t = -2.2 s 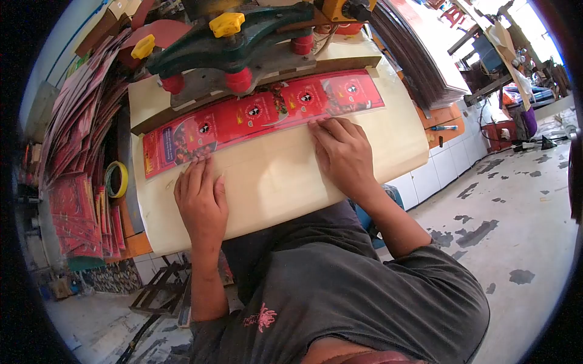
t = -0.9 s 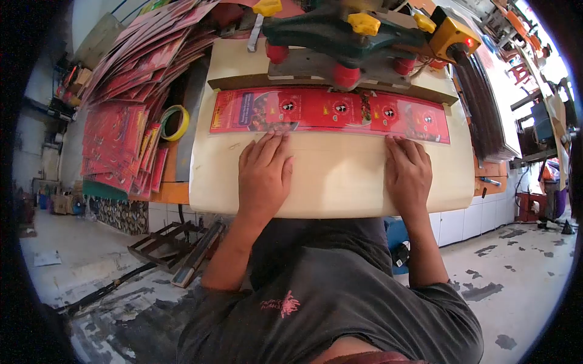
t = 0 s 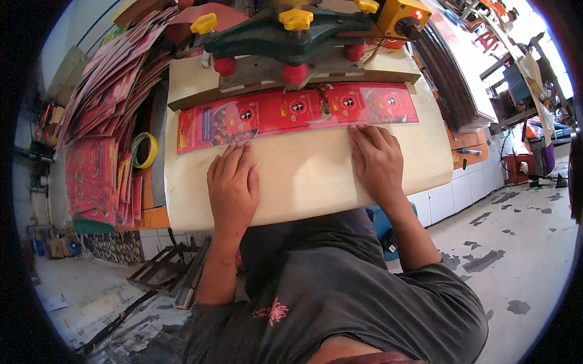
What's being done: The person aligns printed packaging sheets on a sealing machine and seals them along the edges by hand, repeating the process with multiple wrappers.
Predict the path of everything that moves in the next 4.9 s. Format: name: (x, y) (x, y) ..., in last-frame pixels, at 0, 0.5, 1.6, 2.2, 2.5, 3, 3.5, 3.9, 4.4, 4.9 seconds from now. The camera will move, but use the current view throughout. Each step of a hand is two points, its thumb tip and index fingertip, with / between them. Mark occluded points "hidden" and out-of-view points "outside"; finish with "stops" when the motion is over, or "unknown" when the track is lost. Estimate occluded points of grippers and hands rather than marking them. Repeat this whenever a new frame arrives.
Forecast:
left hand: (253, 168)/(249, 144) (255, 169)/(248, 144) (208, 134)/(199, 117) (195, 129)/(182, 121) (184, 127)/(180, 120) (178, 133)/(173, 123) (177, 135)/(172, 125) (176, 134)/(168, 125) (169, 132)/(155, 127) (170, 132)/(153, 127)
right hand: (358, 147)/(356, 128) (358, 146)/(356, 128) (403, 108)/(406, 99) (411, 108)/(419, 102) (413, 108)/(416, 102) (418, 105)/(417, 97) (422, 105)/(422, 96) (433, 109)/(434, 98) (438, 105)/(432, 101) (437, 106)/(429, 112)

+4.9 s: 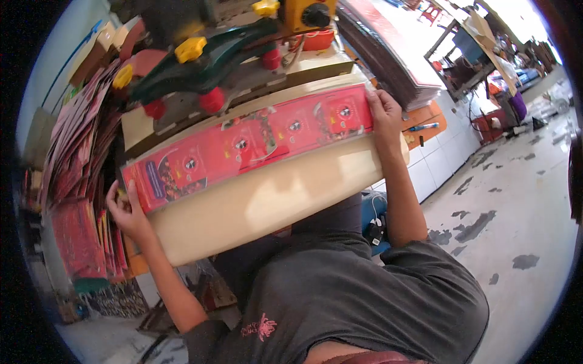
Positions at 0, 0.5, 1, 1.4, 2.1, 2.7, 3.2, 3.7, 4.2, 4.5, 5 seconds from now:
long red printed packaging sheet: (248, 143) (251, 181) (276, 169) (275, 170) (270, 174) (270, 175) (271, 173) (277, 173) (239, 187) (232, 189) (237, 186)
thin clear plastic trim strip: hidden hidden hidden hidden hidden hidden hidden (254, 175) (389, 102) (397, 101) (295, 144)
left hand: (131, 184)/(116, 182) (136, 234)/(140, 228) (157, 221)/(157, 211) (159, 232)/(148, 212) (153, 230)/(145, 216) (153, 230)/(149, 216) (153, 239)/(155, 224) (142, 244)/(140, 230) (107, 260)/(101, 249) (105, 262)/(100, 249) (112, 256)/(108, 244)
right hand: (371, 93)/(364, 101) (367, 100)/(367, 102) (217, 225)/(203, 214) (151, 226)/(142, 211) (153, 227)/(149, 217) (151, 222)/(146, 209) (150, 236)/(146, 225) (196, 234)/(194, 225) (411, 109)/(409, 103) (413, 102)/(415, 90) (312, 136)/(303, 121)

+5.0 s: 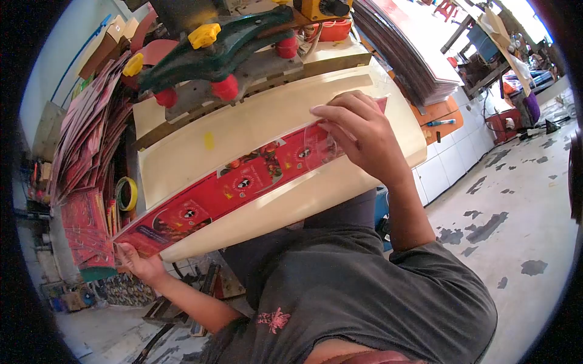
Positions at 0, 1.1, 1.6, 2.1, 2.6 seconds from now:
long red printed packaging sheet: (251, 177) (235, 192) (243, 195) (256, 209) (208, 183)
left hand: (121, 246)/(117, 234) (114, 258)/(113, 249) (127, 265)/(127, 254) (127, 279)/(131, 271) (196, 240)/(187, 228)
right hand: (330, 127)/(321, 111) (412, 170)/(404, 169) (312, 229)/(296, 207) (291, 198)/(294, 214) (248, 227)/(251, 228)

